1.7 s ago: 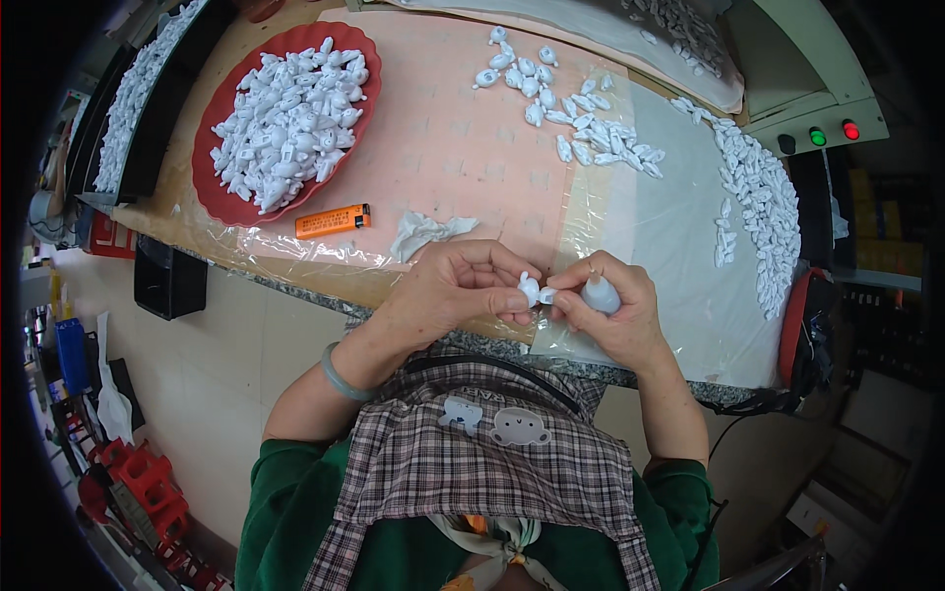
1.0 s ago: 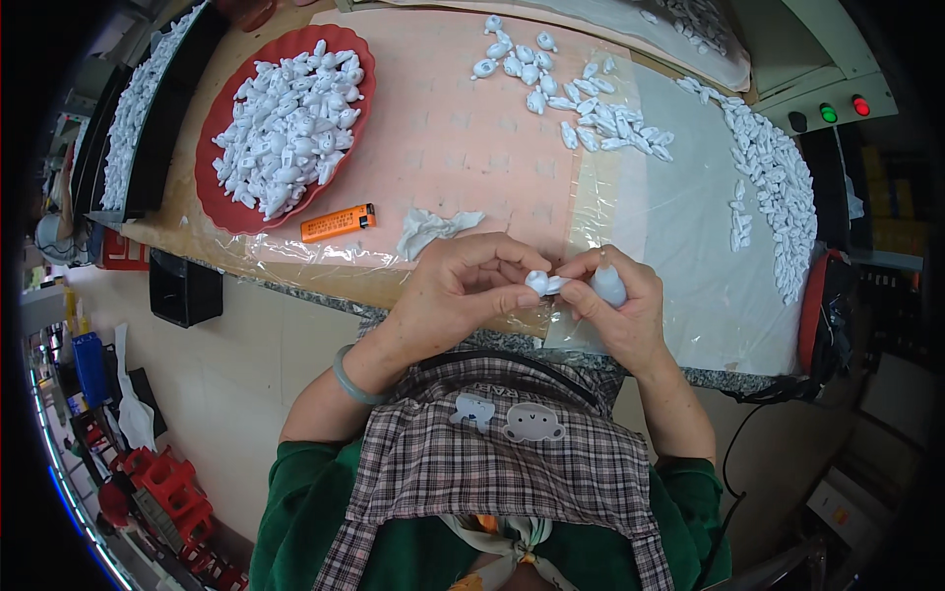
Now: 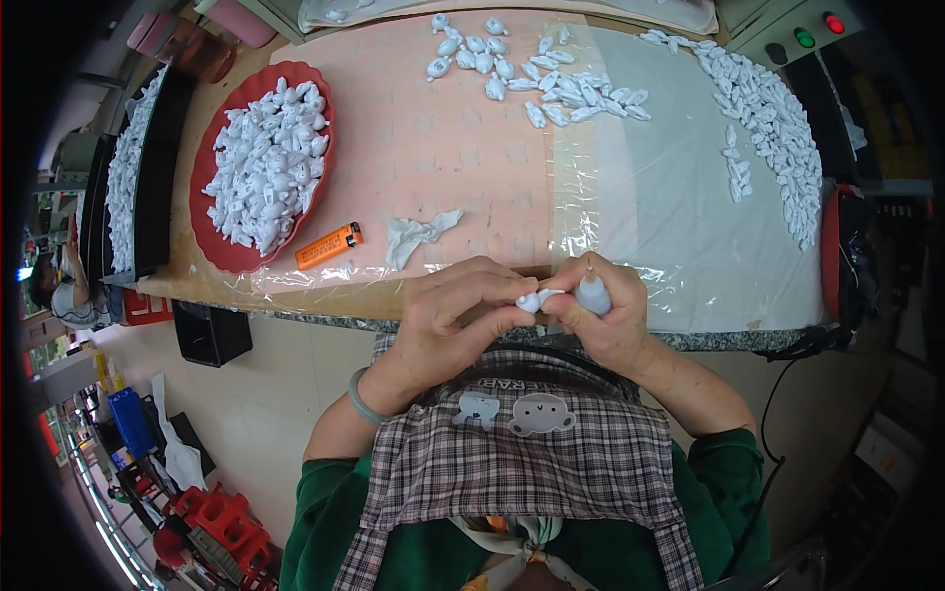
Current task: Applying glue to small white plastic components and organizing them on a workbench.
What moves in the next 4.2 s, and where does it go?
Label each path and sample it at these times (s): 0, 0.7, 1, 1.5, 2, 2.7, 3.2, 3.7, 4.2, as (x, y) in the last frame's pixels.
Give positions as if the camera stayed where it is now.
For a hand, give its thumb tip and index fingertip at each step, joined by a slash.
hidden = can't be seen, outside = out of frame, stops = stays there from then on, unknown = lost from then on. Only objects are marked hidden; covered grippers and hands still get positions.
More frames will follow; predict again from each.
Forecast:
translucent glue bottle: (592, 293) (590, 294) (582, 277) (609, 261) (608, 268) (615, 252) (630, 219) (638, 250) (632, 268)
round white plastic body: (437, 68) (437, 68) (437, 68) (437, 68) (453, 103) (484, 174) (485, 241) (512, 253) (518, 255)
left hand: (528, 316)/(528, 285) (524, 319)/(529, 287) (510, 305)/(514, 274) (291, 160)/(278, 120) (446, 72)/(436, 54) (487, 194)/(500, 159) (480, 259)/(505, 214) (499, 264)/(525, 232) (499, 265)/(527, 229)
right hand: (544, 298)/(556, 293) (543, 300)/(554, 294) (534, 292)/(539, 279) (567, 267)/(565, 237) (567, 278)/(564, 246) (612, 245)/(616, 207) (619, 227)/(640, 183) (658, 260)/(654, 194) (643, 290)/(653, 215)

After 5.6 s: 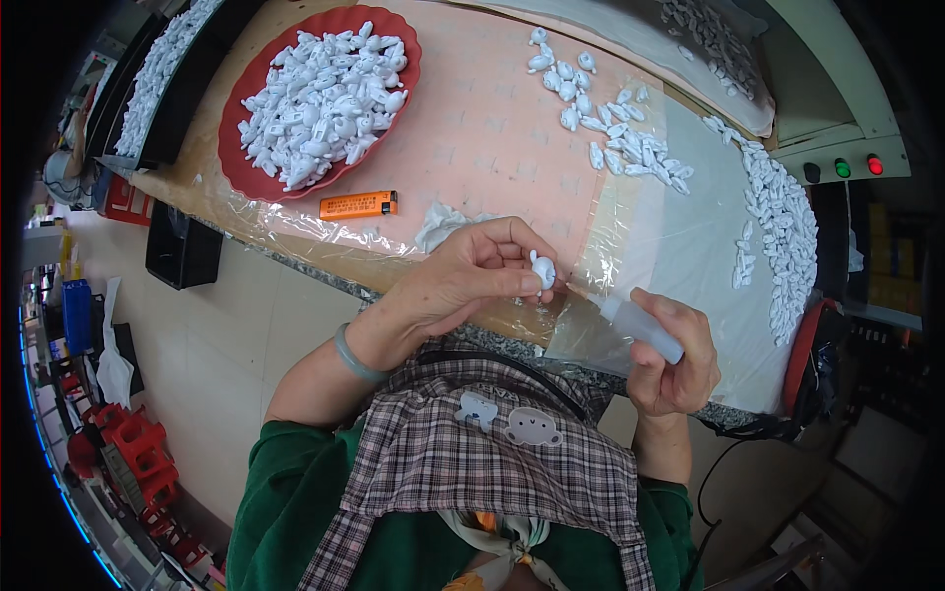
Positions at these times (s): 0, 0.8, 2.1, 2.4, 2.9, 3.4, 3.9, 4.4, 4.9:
translucent glue bottle: (639, 325) (666, 237) (642, 192) (630, 266) (609, 289) (605, 296) (604, 299) (608, 293) (625, 290)
round white plastic body: (542, 270) (528, 257) (529, 251) (539, 257) (537, 281) (537, 288) (537, 290) (538, 281) (340, 97)
slim white plastic piece: (596, 155) (596, 155) (589, 195) (567, 261) (553, 283) (551, 289) (551, 291) (557, 281) (364, 95)
left hand: (540, 283)/(550, 264) (523, 269)/(532, 248) (523, 266)/(535, 246) (535, 271)/(542, 245) (536, 296)/(545, 268) (532, 305)/(541, 276) (533, 307)/(541, 278) (532, 299)/(541, 269) (351, 116)/(348, 72)
right hand: (635, 348)/(664, 300) (646, 240)/(662, 216) (608, 189)/(604, 176) (585, 259)/(582, 251) (564, 285)/(561, 276) (559, 294)/(558, 284) (558, 296)/(557, 286) (562, 286)/(565, 264) (588, 279)/(591, 258)

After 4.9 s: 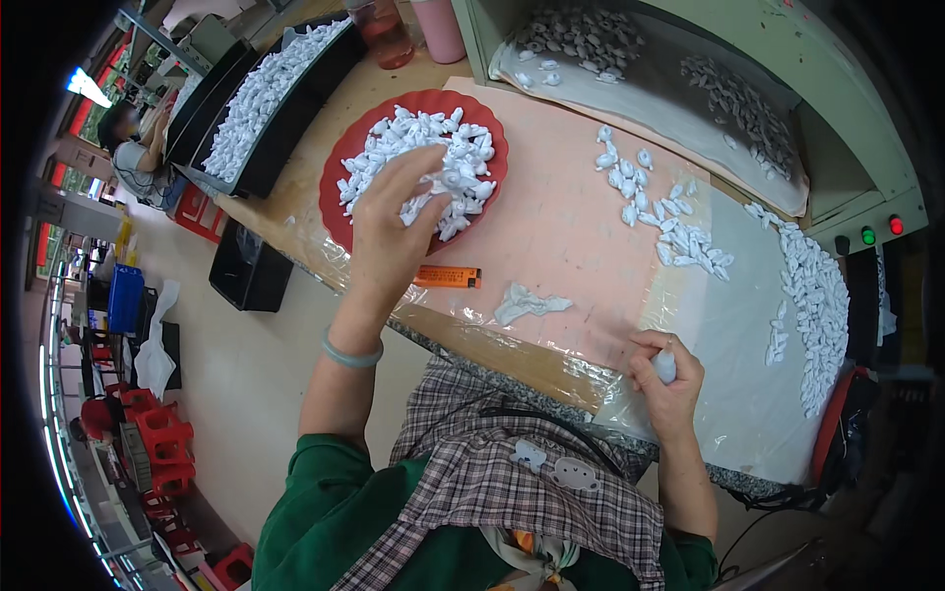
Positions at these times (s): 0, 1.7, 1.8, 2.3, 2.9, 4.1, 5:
translucent glue bottle: (664, 365) (647, 367) (648, 365) (696, 350) (692, 375) (690, 376) (695, 364)
round white plastic body: (629, 214) (625, 330) (623, 331) (605, 331) (608, 343) (607, 352) (603, 333)
left hand: (449, 199)/(449, 162) (613, 335)/(619, 319) (612, 334)/(620, 317) (592, 333)/(615, 315) (596, 346)/(617, 332) (600, 351)/(612, 342) (598, 336)/(606, 322)
right hand: (634, 354)/(638, 336) (633, 366)/(638, 344) (631, 367)/(637, 346) (684, 354)/(711, 319) (698, 383)/(718, 337) (694, 386)/(714, 348) (694, 373)/(714, 341)

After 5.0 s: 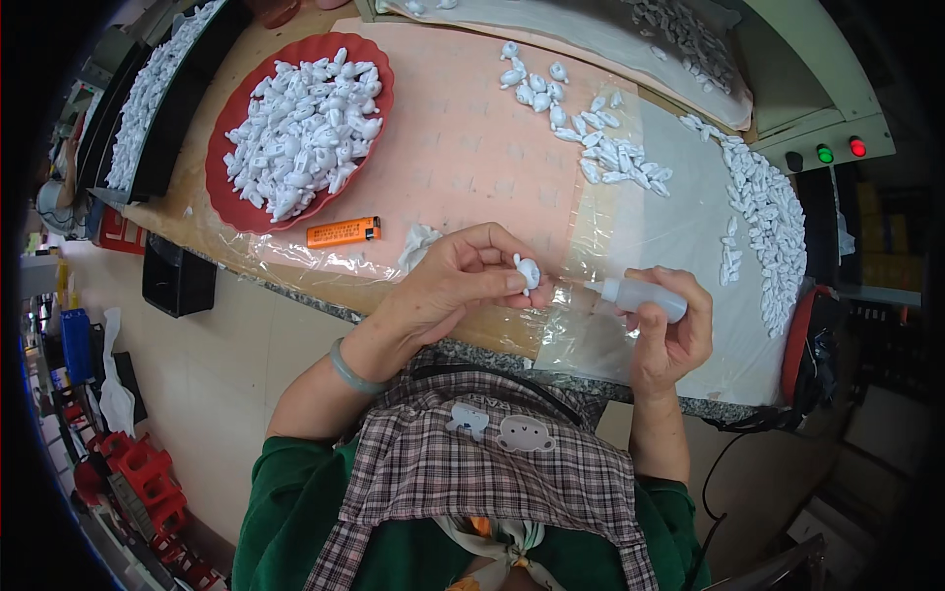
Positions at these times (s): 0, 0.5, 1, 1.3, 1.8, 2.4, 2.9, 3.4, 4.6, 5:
translucent glue bottle: (642, 297) (677, 232) (601, 180) (624, 205) (614, 288) (599, 304) (597, 306) (597, 306) (614, 293) (609, 292)
round white plastic body: (527, 272) (522, 273) (524, 275) (524, 270) (534, 277) (536, 305) (533, 308) (532, 307) hidden hidden
slim white plastic piece: (591, 170) (591, 170) (587, 187) (585, 197) (556, 283) (548, 307) (546, 311) (545, 311) hidden hidden
left hand: (521, 276)/(529, 258) (515, 273)/(523, 261) (515, 275)/(525, 261) (515, 274)/(526, 258) (525, 283)/(536, 265) (529, 314)/(535, 295) (528, 320)/(533, 298) (527, 321)/(532, 299) (328, 134)/(336, 102) (535, 106)/(557, 96)
right hand: (642, 308)/(661, 269) (654, 228)/(666, 215) (597, 187)/(597, 163) (595, 209)/(591, 194) (569, 285)/(569, 276) (555, 310)/(558, 304) (554, 315)/(555, 307) (552, 317)/(553, 309) (575, 290)/(578, 274) (571, 288)/(574, 271)

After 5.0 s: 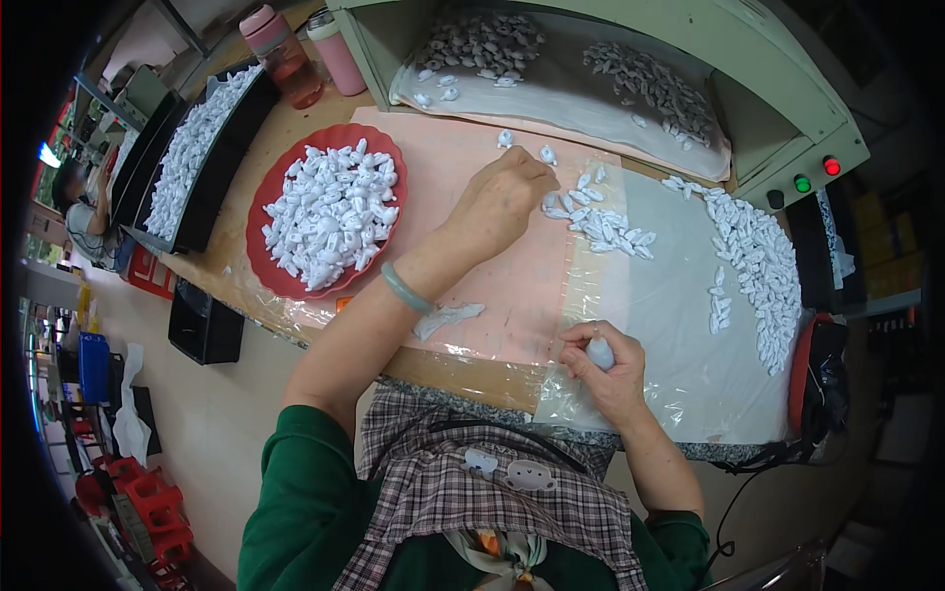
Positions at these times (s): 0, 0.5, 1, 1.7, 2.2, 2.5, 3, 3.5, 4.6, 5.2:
translucent glue bottle: (600, 352) (598, 353) (598, 341) (619, 353) (611, 357) (608, 359) (608, 359) (607, 365) (611, 361) (651, 293)
round white plastic body: (546, 206) (544, 217) (510, 311) (527, 340) (527, 343) (527, 343) (528, 353) (525, 350) stops
left hand: (529, 190)/(548, 180) (530, 216)/(544, 203) (498, 321)/(521, 293) (518, 343)/(537, 323) (515, 343)/(538, 327) (516, 344)/(539, 327) (517, 354)/(539, 338) (516, 352)/(526, 342) (516, 345)/(526, 336) (514, 346)/(522, 335)
right hand: (565, 350)/(568, 335) (564, 352)/(565, 338) (589, 343)/(599, 317) (629, 357)/(639, 309) (620, 365)/(630, 321) (617, 364)/(627, 322) (617, 367)/(626, 323) (609, 379)/(628, 332) (618, 372)/(631, 327) (625, 292)/(637, 272)

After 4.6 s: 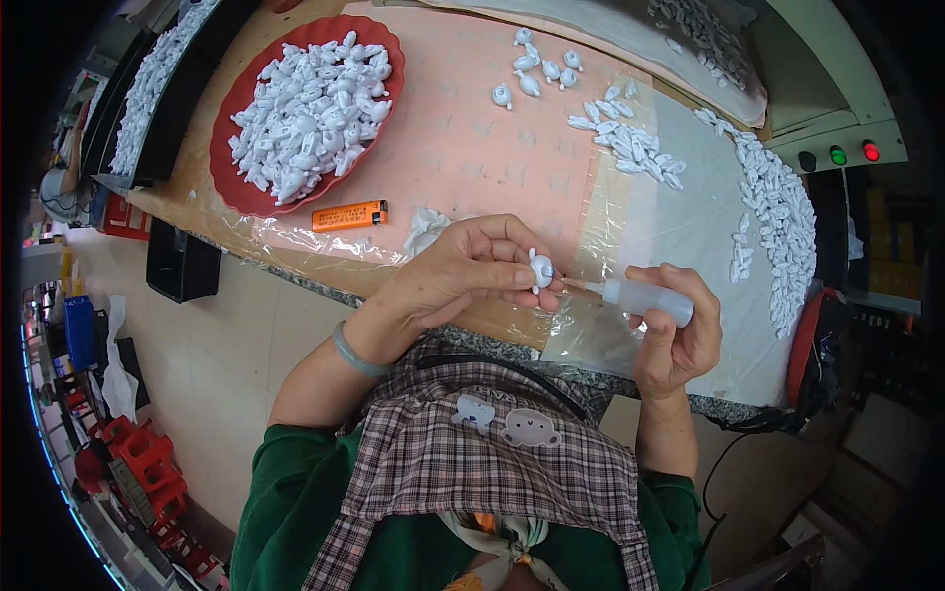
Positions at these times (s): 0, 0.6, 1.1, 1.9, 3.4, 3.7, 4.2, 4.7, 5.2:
translucent glue bottle: (647, 300) (680, 227) (642, 175) (622, 292) (602, 317) (606, 309) (612, 308) (604, 309) (600, 313)
round white plastic body: (540, 269) (537, 270) (538, 272) (550, 279) (541, 304) (544, 294) (355, 128) hidden hidden
slim white plastic piece: hidden hidden hidden (571, 280) (555, 307) (562, 297) (377, 127) hidden hidden
left hand: (531, 270)/(542, 259) (528, 270)/(537, 258) (529, 274)/(540, 263) (547, 290)/(558, 265) (537, 318)/(542, 294) (535, 309)/(544, 284) (367, 149)/(366, 109) (487, 105)/(500, 84) (495, 108)/(498, 99)
right hand: (656, 314)/(670, 262) (652, 222)/(666, 201) (625, 173)/(647, 163) (586, 276)/(582, 271) (559, 310)/(565, 303) (559, 304)/(566, 287) (578, 300)/(580, 282) (561, 304)/(570, 284) (561, 306)/(568, 287)

